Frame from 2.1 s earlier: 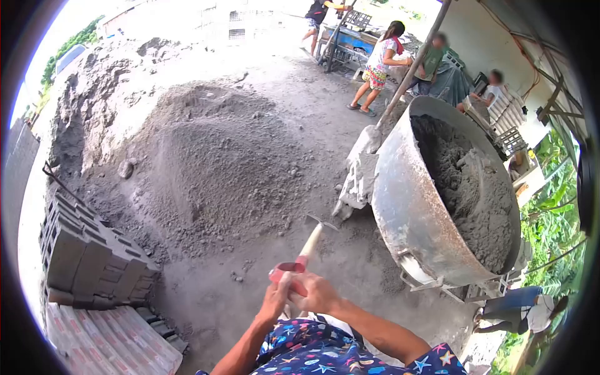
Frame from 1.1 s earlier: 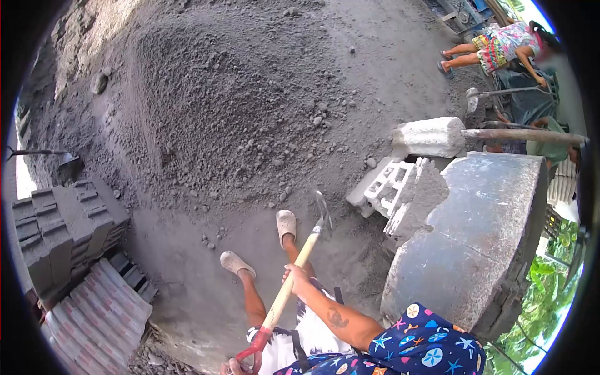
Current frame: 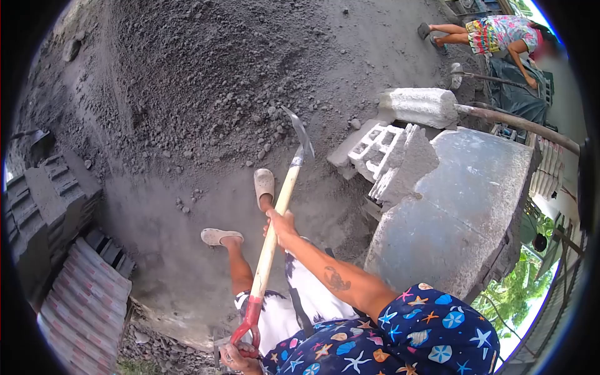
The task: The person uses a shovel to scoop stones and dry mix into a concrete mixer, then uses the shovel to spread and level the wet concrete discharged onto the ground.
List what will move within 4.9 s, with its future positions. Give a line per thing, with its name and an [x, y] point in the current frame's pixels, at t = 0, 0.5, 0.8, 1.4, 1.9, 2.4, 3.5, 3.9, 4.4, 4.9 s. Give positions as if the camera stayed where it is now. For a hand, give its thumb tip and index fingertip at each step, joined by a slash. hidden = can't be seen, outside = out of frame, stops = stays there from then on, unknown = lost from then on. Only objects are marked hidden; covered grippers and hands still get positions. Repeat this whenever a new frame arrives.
shovel with red D-grip: [277, 223] [326, 173] [263, 227] [235, 256] [171, 315] [199, 283] [151, 306] [143, 312] [147, 298] [150, 302]
left hand: [226, 342]/[237, 345] [279, 227]/[284, 237] [203, 309]/[210, 314] [199, 318]/[205, 324] [149, 360]/[156, 363] [163, 324]/[173, 327] [144, 355]/[151, 358] [147, 365]/[155, 366] [155, 352]/[163, 355] [156, 353]/[162, 355]
right hand: [270, 209]/[275, 212] [331, 144]/[333, 147] [271, 195]/[273, 198] [250, 208]/[252, 212] [181, 285]/[184, 287] [223, 240]/[229, 242] [159, 270]/[162, 271] [143, 287]/[146, 288] [148, 271]/[154, 266] [152, 274]/[154, 274]

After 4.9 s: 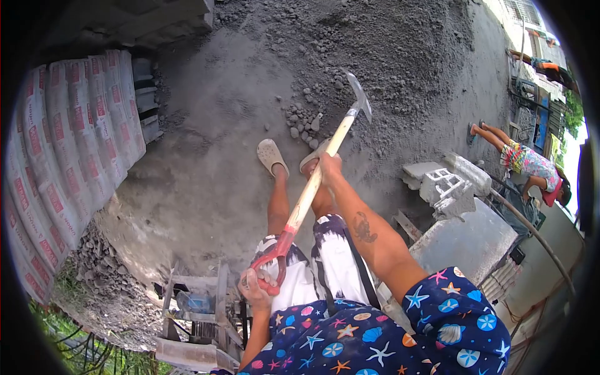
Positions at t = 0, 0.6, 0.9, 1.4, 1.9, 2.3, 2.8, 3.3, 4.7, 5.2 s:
shovel with red D-grip: [314, 184] [290, 225] [307, 207] [300, 210] [413, 277] [421, 277] [363, 266] [326, 194] [168, 374] [216, 358]
left hand: [250, 272]/[258, 278] [221, 316]/[228, 321] [244, 300]/[250, 304] [230, 313]/[234, 316] [379, 336]/[361, 336] [402, 277]/[396, 282] [361, 256]/[360, 257] [318, 159]/[315, 160] [134, 342]/[136, 342] [200, 319]/[202, 320]
right hand: [318, 153]/[320, 155] [291, 199]/[294, 201] [307, 177]/[308, 181] [307, 188]/[307, 192] [390, 272]/[377, 284] [434, 318]/[422, 313] [385, 323]/[381, 324] [347, 252]/[343, 257] outside outside

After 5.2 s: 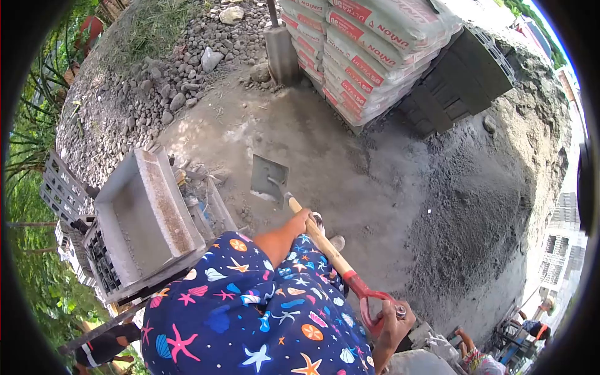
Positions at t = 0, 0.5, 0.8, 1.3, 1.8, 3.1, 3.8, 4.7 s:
shovel with red D-grip: [317, 236] [316, 200] [258, 135] [197, 76] [187, 46] [203, 54] [232, 43] [160, 59]
left hand: [310, 208]/[310, 212] [299, 177]/[299, 180] [261, 138]/[261, 141] [198, 64]/[199, 65] [193, 39]/[194, 42] [163, 58]/[165, 61] [195, 61]/[198, 62] [117, 85]/[118, 89]
right hand: [386, 301]/[385, 307] [401, 249]/[405, 259] [300, 101]/[309, 122] [234, 46]/[241, 53] [204, 40]/[207, 50] [212, 57]/[212, 58] [246, 41]/[247, 41] [153, 56]/[153, 59]

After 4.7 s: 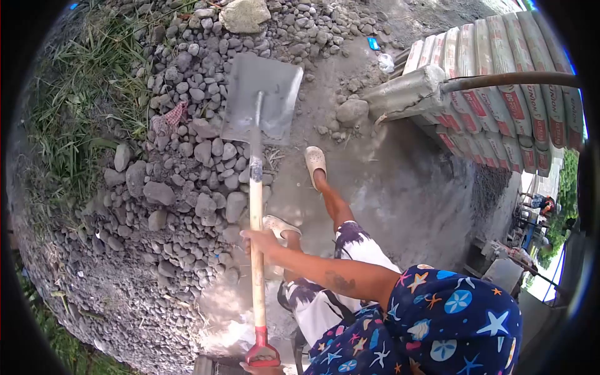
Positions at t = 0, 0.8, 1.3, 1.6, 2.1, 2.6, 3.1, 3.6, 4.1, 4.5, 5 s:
shovel with red D-grip: [256, 216] [317, 183] [307, 203] [312, 242] [200, 254] [284, 226] [335, 120] [361, 67] [198, 71] [318, 106] [363, 99]
large rounded grey rock: [352, 112] [352, 112] [326, 122] [301, 139] [84, 217] [87, 194] stops
left hand: [248, 348]/[263, 348] [281, 242]/[289, 246] [271, 265]/[278, 265] [303, 312]/[304, 309] [267, 323]/[275, 322] [265, 326]/[277, 327] [313, 163]/[318, 170] [328, 128]/[340, 130] [296, 206]/[307, 212] [284, 300]/[302, 300] [329, 200]/[345, 209]
right hand: [243, 233]/[247, 236] [314, 167]/[316, 168] [309, 183]/[310, 186] [302, 228]/[305, 229] [190, 275]/[196, 272] [277, 215]/[282, 218] [333, 117]/[334, 120] [356, 60]/[359, 63] [228, 50]/[225, 49] [303, 92]/[307, 101] [345, 102]/[347, 106]

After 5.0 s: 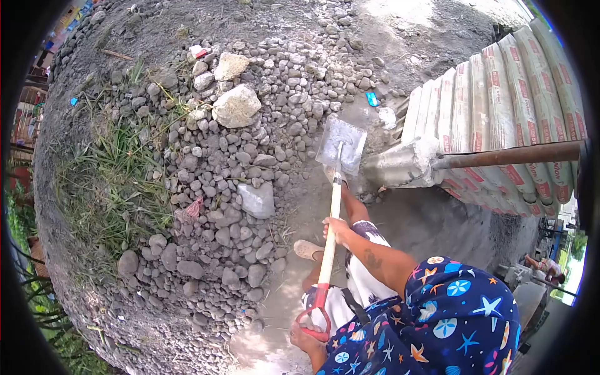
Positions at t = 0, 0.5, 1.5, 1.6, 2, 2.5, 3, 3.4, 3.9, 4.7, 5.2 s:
shovel with red D-grip: [332, 230] [336, 145] [348, 136] [347, 140] [337, 152] [262, 227] [258, 280] [340, 239] [425, 218] [464, 351] [479, 322]
left hand: [290, 325]/[302, 328] [304, 196]/[316, 199] [337, 191]/[342, 193] [335, 191]/[339, 194] [312, 216]/[318, 217] [291, 312]/[295, 309] [295, 357]/[302, 353] [252, 355]/[262, 351] [494, 350]/[488, 332] outside [454, 325]/[455, 324]
right hand: [323, 222]/[326, 224] [332, 147]/[333, 148] [344, 135]/[346, 136] [343, 136]/[345, 136] [337, 144]/[339, 146] [252, 228]/[255, 223] [255, 311]/[259, 308] [323, 233]/[322, 234] [368, 181]/[362, 185] [456, 319]/[453, 316] [444, 350]/[440, 346]

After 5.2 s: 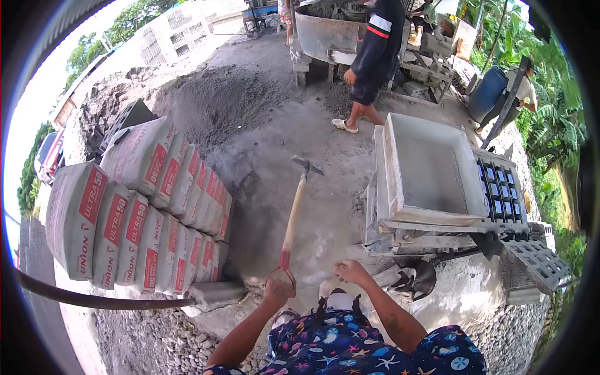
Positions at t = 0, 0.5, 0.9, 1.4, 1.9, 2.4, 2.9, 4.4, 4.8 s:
shovel with red D-grip: [293, 217] [295, 149] [283, 99] [285, 59] [271, 30] [286, 61] [304, 91] [267, 67] [255, 54]
left hand: [290, 285]/[289, 285] [313, 176]/[307, 175] [297, 89]/[294, 95] [249, 79]/[249, 87] [255, 60]/[258, 68] [287, 70]/[286, 71] [307, 94]/[307, 95] [269, 72]/[268, 72] [249, 57]/[248, 57]
right hand: [334, 270]/[335, 267] [336, 171]/[334, 174] [315, 97]/[304, 112] [284, 57]/[286, 60] [260, 30]/[263, 32] [305, 54]/[301, 54] [319, 75]/[315, 76] [276, 64]/[273, 65] [262, 51]/[266, 52]

